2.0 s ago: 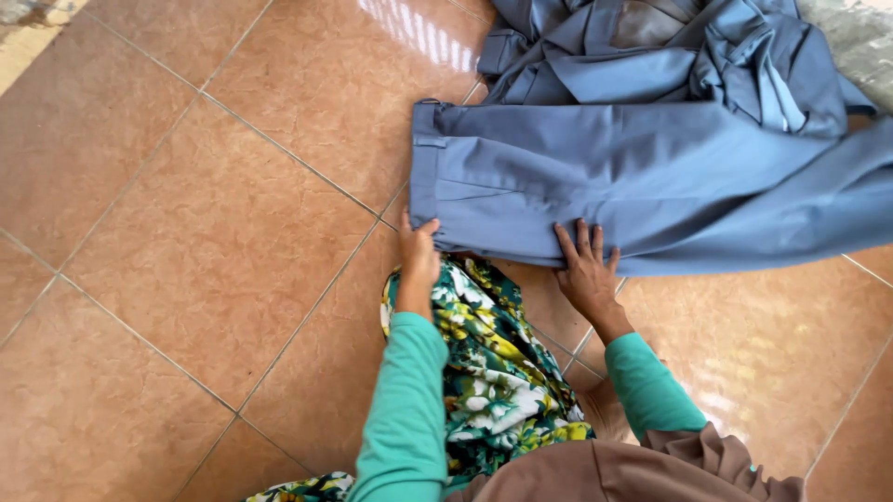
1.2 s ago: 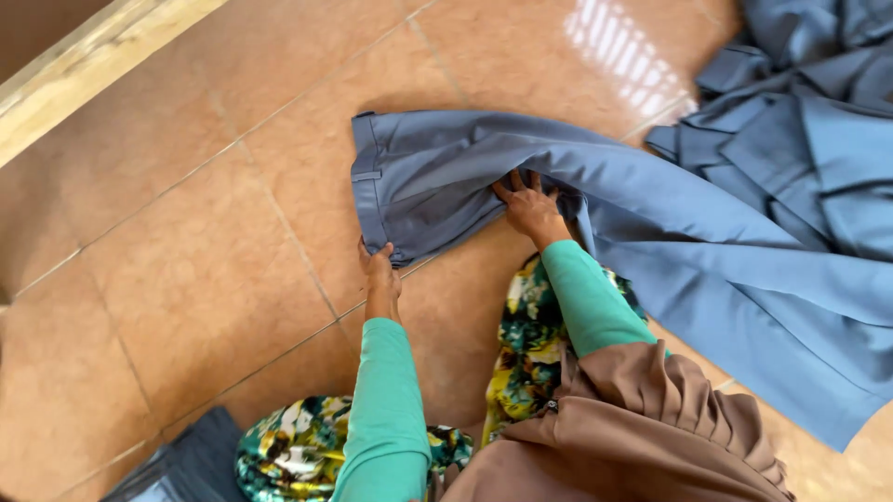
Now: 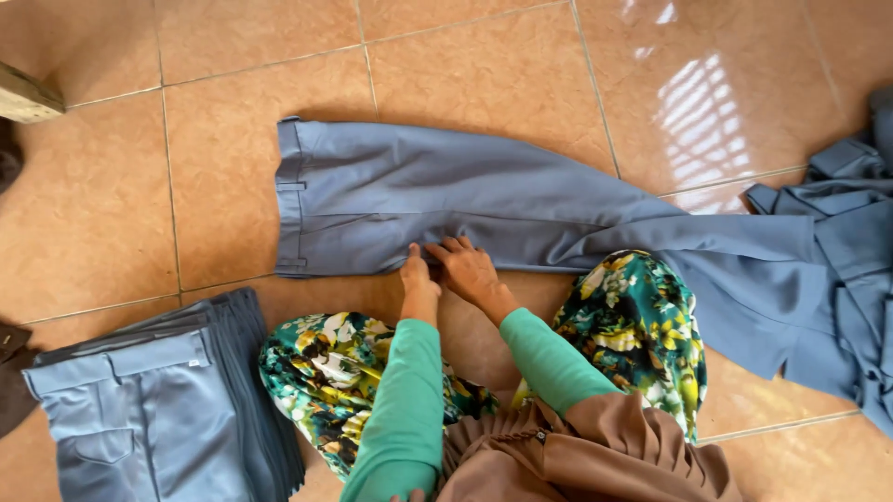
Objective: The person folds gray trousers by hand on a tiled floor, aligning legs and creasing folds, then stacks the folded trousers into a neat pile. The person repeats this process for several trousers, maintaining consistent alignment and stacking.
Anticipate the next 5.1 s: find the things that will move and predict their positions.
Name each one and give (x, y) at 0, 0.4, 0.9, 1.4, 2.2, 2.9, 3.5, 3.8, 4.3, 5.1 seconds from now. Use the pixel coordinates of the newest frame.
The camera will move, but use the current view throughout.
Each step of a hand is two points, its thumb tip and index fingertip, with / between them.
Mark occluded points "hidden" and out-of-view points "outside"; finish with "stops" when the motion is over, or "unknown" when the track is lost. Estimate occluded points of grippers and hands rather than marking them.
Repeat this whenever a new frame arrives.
gray trousers: (537, 206) (474, 202) (414, 219) (414, 217) (386, 211) (351, 192) (359, 214) stops
left hand: (413, 240)/(415, 257) (375, 277)/(332, 244) (351, 277)/(330, 265) (422, 254)/(417, 277) (383, 212)/(390, 225) (324, 196)/(344, 195) (322, 253)/(328, 264) (335, 264)/(338, 283) (345, 264)/(339, 270) (349, 260)/(344, 274)
right hand: (445, 260)/(428, 249) (499, 264)/(487, 251) (493, 261)/(494, 256) (487, 285)/(492, 271) (524, 244)/(525, 234) (575, 145)/(572, 140) (548, 253)/(542, 260) (556, 262)/(540, 257) (554, 244)/(573, 229) (541, 237)/(567, 235)

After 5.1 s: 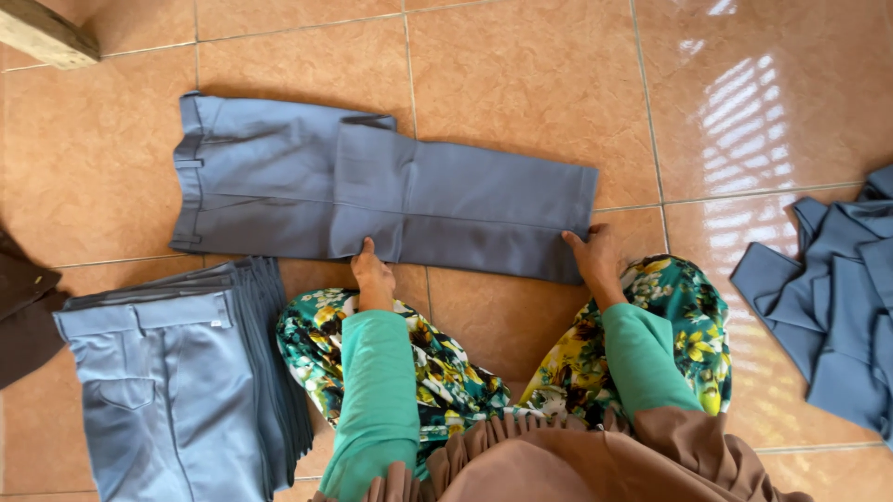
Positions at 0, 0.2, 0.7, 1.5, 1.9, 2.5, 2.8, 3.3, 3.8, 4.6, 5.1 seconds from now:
gray trousers: (380, 195) (382, 197) (461, 203) (477, 190) (436, 188) (429, 188) (431, 185) (429, 188) (434, 185) (545, 217) (503, 223)
left hand: (366, 236)/(359, 249) (365, 236)/(358, 251) (464, 252)/(478, 272) (601, 213)/(597, 212) (436, 182)/(429, 210) (489, 212)/(485, 187) (457, 199)/(446, 176) (500, 169)/(495, 139) (476, 221)/(455, 193) (588, 262)/(586, 243) (406, 223)/(437, 222)
right hand: (563, 231)/(590, 231) (556, 238)/(578, 233) (705, 208)/(702, 202) (656, 169)/(667, 121) (478, 203)/(487, 170) (502, 199)/(499, 178) (566, 208)/(583, 185) (555, 163)/(567, 135) (598, 210)/(620, 180) (641, 211)/(656, 162) (468, 259)/(471, 217)

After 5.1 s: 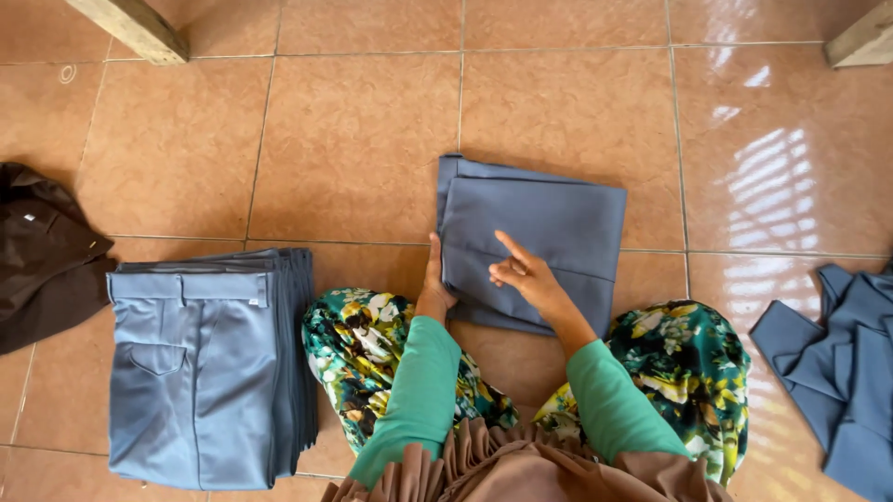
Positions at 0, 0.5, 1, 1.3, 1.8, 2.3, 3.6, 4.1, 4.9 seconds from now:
gray trousers: (530, 247) (526, 248) (522, 249) (520, 245) (517, 244) (516, 242) (504, 257) (498, 244) (526, 246)
left hand: (439, 233)/(466, 239) (451, 276)/(451, 262) (500, 272)/(497, 243) (489, 263)/(477, 236) (488, 262)/(476, 235) (486, 262)/(475, 234) (453, 279)/(451, 276) (492, 222)/(491, 201) (450, 283)/(418, 285)
right hand: (495, 271)/(502, 234) (580, 282)/(597, 256) (533, 277)/(533, 251) (557, 280)/(573, 255) (505, 247)/(511, 221) (544, 240)/(563, 215) (525, 337)/(533, 273) (527, 296)/(551, 276) (573, 293)/(585, 274)

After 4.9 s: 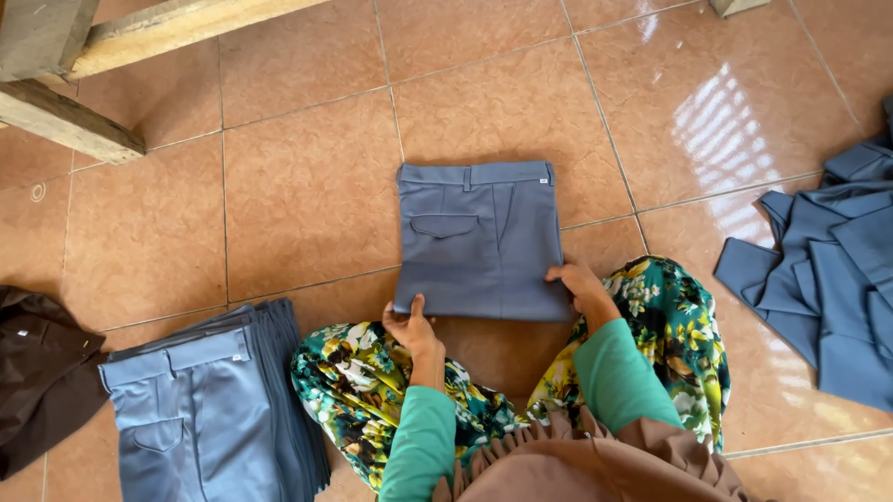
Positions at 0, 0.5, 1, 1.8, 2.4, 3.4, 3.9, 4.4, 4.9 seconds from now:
gray trousers: (481, 241) (481, 248) (481, 243) (496, 250) (449, 254) (207, 435) (195, 445) stops
left hand: (423, 294)/(395, 304) (527, 291)/(511, 259) (518, 267)/(505, 237) (446, 259)/(410, 259) (389, 252)/(370, 249) (177, 458)/(154, 467) (215, 388)/(171, 389) (253, 361)/(210, 361) (380, 286)/(348, 269)
right hand: (540, 275)/(550, 255) (550, 223)/(560, 225) (520, 226)/(531, 203) (547, 234)/(575, 206) (468, 240)/(494, 206) (250, 443)/(266, 385) (232, 365)/(224, 324) (253, 351)/(241, 309) (397, 274)/(401, 237)

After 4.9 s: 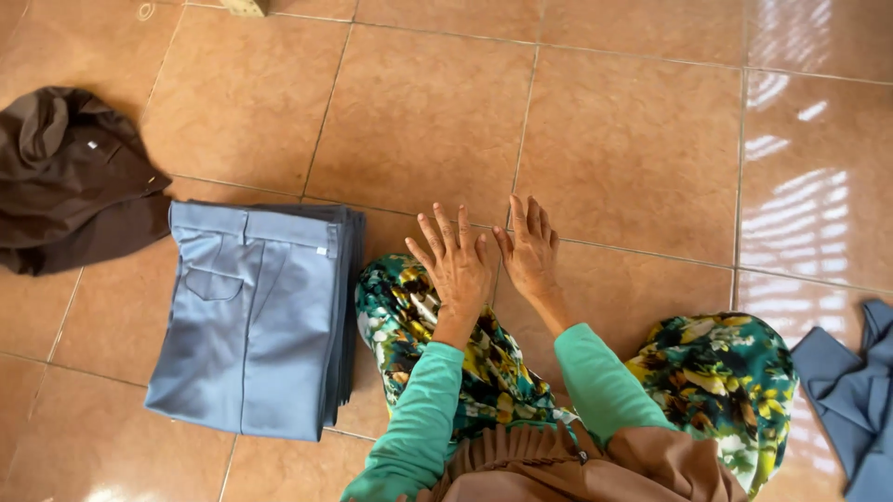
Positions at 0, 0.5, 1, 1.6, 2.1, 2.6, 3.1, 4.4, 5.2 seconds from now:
gray trousers with red label: hidden hidden outside outside outside outside outside outside (785, 278)
heap of unfolded gray trousers: (848, 397) (848, 397) (848, 397) (848, 397) outside outside outside stops
left hand: (482, 235)/(461, 206) (605, 249)/(599, 214) (769, 307)/(779, 271) (855, 482)/(881, 462) (801, 424)/(793, 411) (815, 410)/(786, 388) (804, 484)/(786, 455) (683, 221)/(686, 211) (599, 235)/(537, 221)
right hand: (495, 230)/(513, 196) (618, 247)/(649, 223) (771, 297)/(812, 287) (879, 491)/outside (852, 473)/(863, 472) (845, 322)/(851, 320) outside outside (567, 283)/(577, 258)

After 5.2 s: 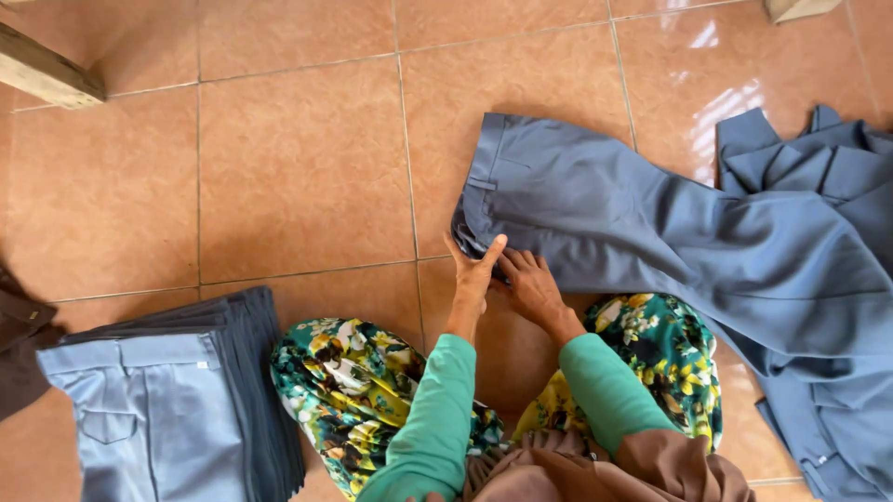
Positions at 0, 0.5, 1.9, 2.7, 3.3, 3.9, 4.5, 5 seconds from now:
gray trousers with red label: (684, 237) (583, 232) (408, 223) (410, 235) (329, 215) (330, 220) (336, 228) (336, 229)
left hand: (505, 235)/(447, 231) (343, 239)/(332, 253) (315, 266)/(305, 284) (441, 267)/(439, 285) (262, 247)/(285, 266) (350, 255)/(346, 274) (323, 252)/(335, 273) (327, 254)/(332, 276)
right hand: (494, 286)/(497, 258) (483, 279)/(465, 260) (465, 277)/(461, 265) (481, 317)/(483, 297) (466, 305)/(456, 276) (519, 195)/(544, 183) (542, 257)/(558, 242) (545, 272)/(552, 262)

